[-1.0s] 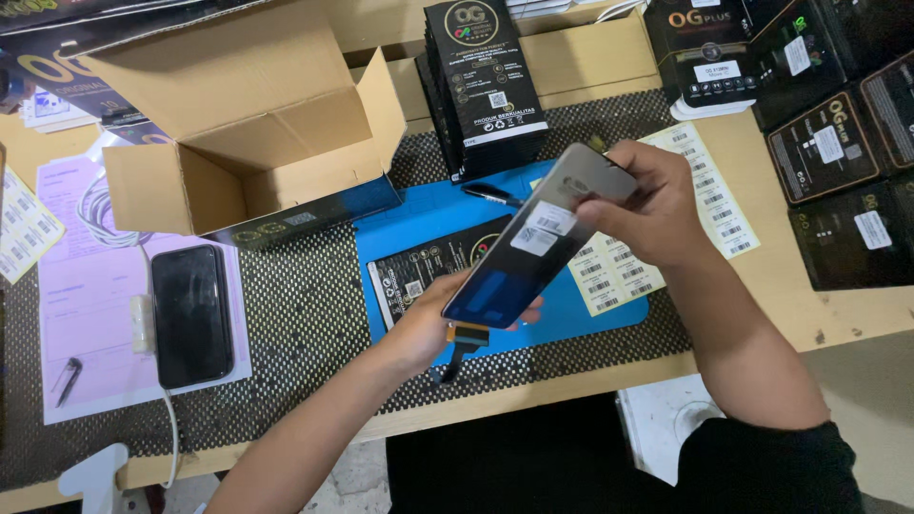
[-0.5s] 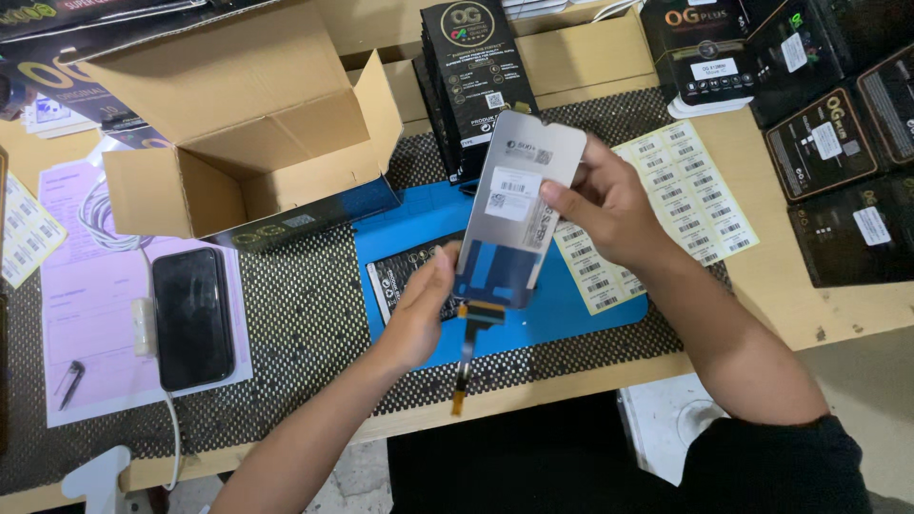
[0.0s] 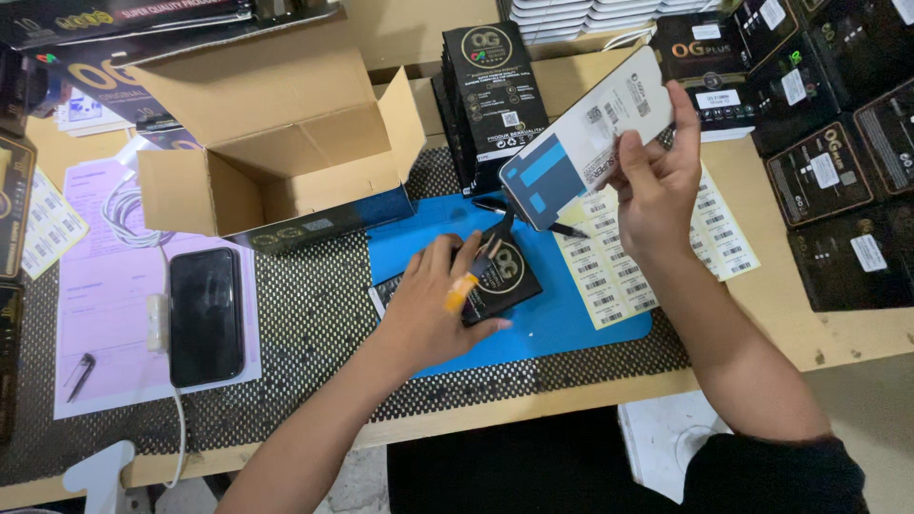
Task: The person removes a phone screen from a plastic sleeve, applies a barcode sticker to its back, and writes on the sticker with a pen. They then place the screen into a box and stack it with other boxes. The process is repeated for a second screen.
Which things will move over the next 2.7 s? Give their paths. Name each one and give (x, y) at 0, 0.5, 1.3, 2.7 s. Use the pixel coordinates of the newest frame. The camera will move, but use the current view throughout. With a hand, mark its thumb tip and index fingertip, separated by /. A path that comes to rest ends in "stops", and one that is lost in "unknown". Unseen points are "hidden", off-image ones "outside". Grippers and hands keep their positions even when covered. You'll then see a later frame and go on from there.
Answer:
phone screen with flex cable: (588, 138) (563, 150) hidden hidden
black OG screen package: (464, 281) (440, 249) (398, 266) (571, 72)
left hand: (513, 331)/(480, 240) (493, 286)/(444, 207) (394, 278)/(387, 280) (436, 238)/(382, 180)
right hand: (631, 144)/(677, 100) (604, 168)/(649, 117) (574, 203)/(566, 179) (605, 192)/(620, 166)

